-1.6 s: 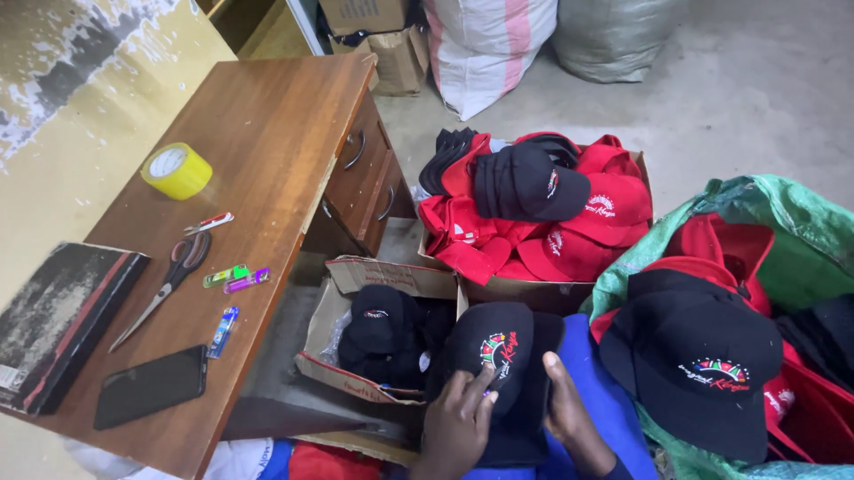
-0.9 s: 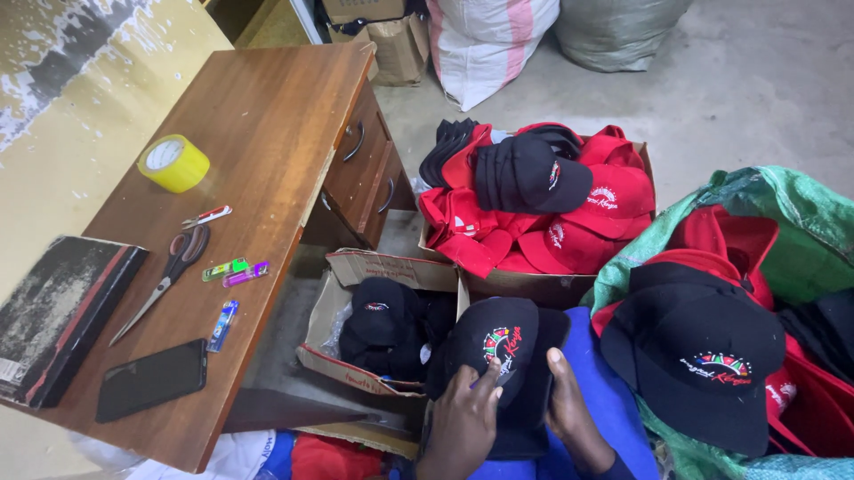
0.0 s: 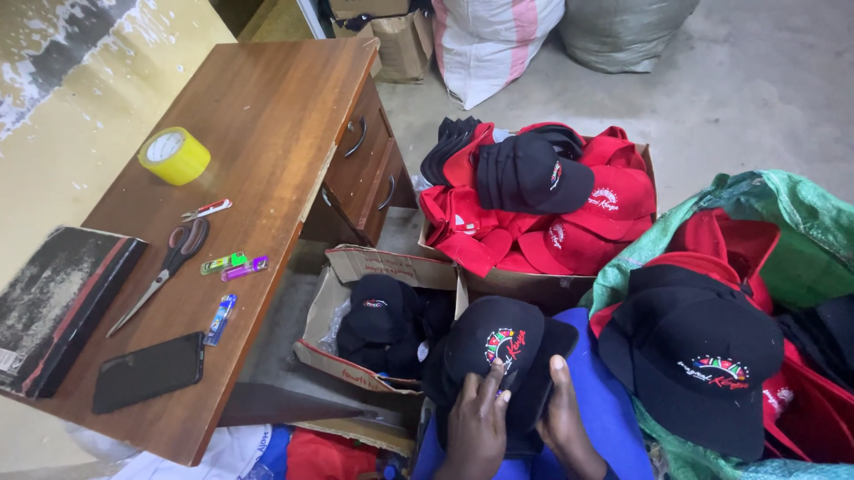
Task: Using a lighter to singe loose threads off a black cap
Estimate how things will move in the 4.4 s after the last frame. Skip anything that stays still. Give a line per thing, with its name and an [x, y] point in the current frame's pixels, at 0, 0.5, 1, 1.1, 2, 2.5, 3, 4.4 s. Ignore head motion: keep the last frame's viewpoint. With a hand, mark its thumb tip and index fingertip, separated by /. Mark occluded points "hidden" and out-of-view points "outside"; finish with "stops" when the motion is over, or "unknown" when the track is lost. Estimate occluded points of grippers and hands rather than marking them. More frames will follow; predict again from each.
small purple-handled thread snips: hidden hidden hidden hidden [490, 366] [471, 371] [475, 377] [482, 379]
left hand: [501, 397]/[501, 364] [499, 393]/[507, 368] [501, 395]/[504, 367] [500, 394]/[502, 365] [496, 386]/[499, 357] [479, 390]/[478, 363] [486, 394]/[482, 363] [498, 388]/[489, 363]
right hand: [556, 363]/[529, 347] [563, 365]/[534, 347] [564, 364]/[534, 347] [563, 364]/[535, 347] [536, 378]/[521, 363] [530, 383]/[514, 354] [529, 401]/[519, 365] [533, 422]/[517, 377]

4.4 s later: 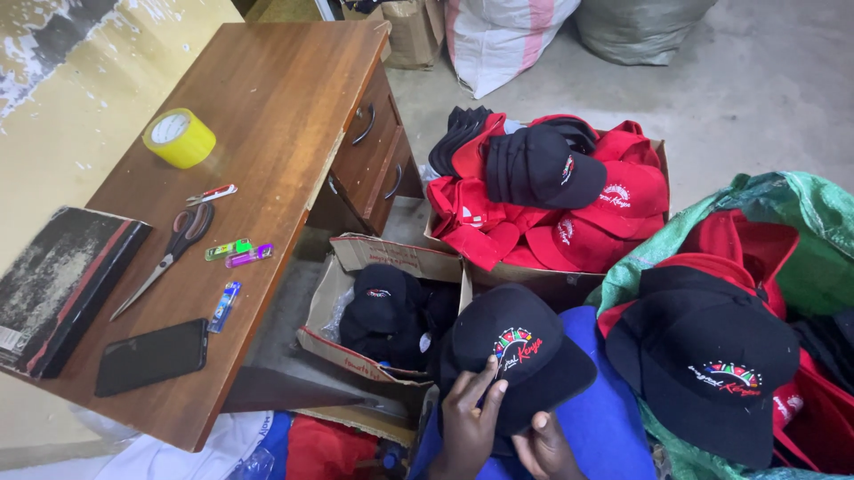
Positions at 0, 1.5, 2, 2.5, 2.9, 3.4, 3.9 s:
small purple-handled thread snips: [488, 376] hidden [476, 364] [478, 362] [477, 361] [467, 353] [473, 360]
left hand: [505, 386]/[496, 360] [492, 388]/[496, 360] [482, 379]/[493, 357] stops
right hand: [539, 420]/[523, 374] [571, 371]/[544, 356] [548, 362]/[524, 337] stops

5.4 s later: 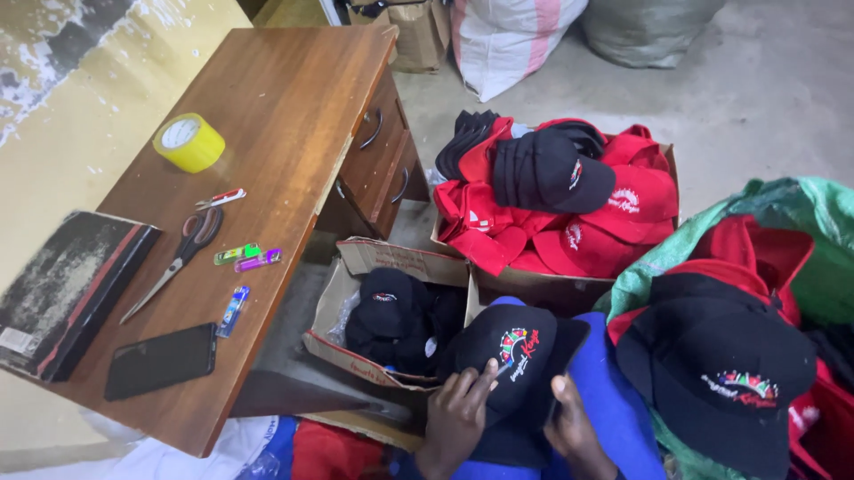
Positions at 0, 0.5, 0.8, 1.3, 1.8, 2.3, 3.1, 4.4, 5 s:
right hand: [554, 386]/[532, 358] [546, 400]/[535, 361] [547, 400]/[536, 359] [552, 400]/[537, 362] [551, 401]/[537, 366] [551, 404]/[533, 365] [546, 413]/[532, 368] stops

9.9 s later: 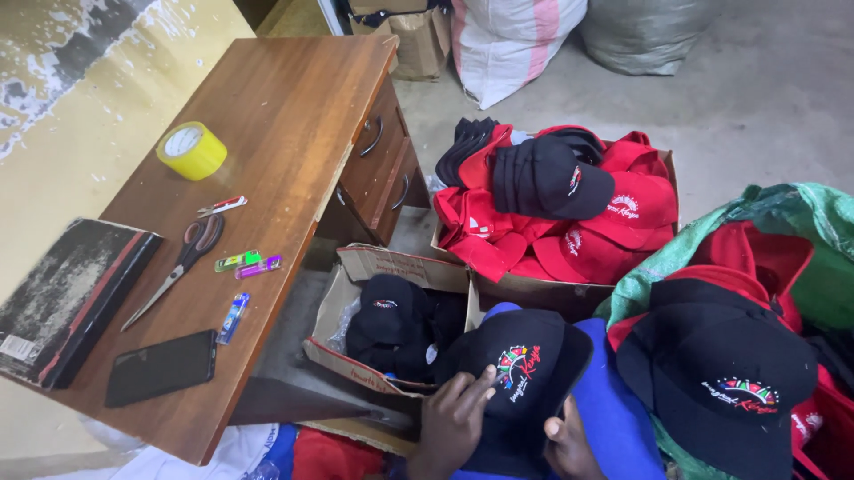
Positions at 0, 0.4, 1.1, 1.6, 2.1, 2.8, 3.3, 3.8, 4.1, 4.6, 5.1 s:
small purple-handled thread snips: [480, 387] [481, 382] [482, 380] [483, 381] [476, 381] [479, 375] [474, 377] stops
left hand: [486, 395]/[492, 370] [482, 394]/[487, 367] [482, 390]/[487, 365] [484, 390]/[488, 365] [488, 388]/[491, 363] [487, 389]/[495, 360] [480, 388]/[487, 361] [476, 379]/[490, 360] [477, 384]/[484, 360] stops

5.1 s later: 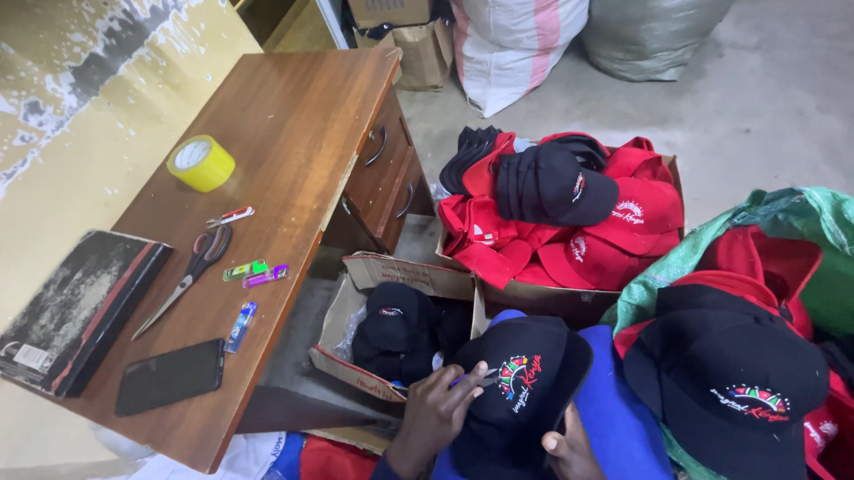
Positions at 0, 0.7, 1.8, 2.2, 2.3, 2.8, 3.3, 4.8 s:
right hand: [545, 440]/[544, 378] [542, 442]/[540, 375] [536, 451]/[543, 377] [537, 455]/[545, 378] [536, 456]/[544, 378] [537, 459]/[545, 378] stops

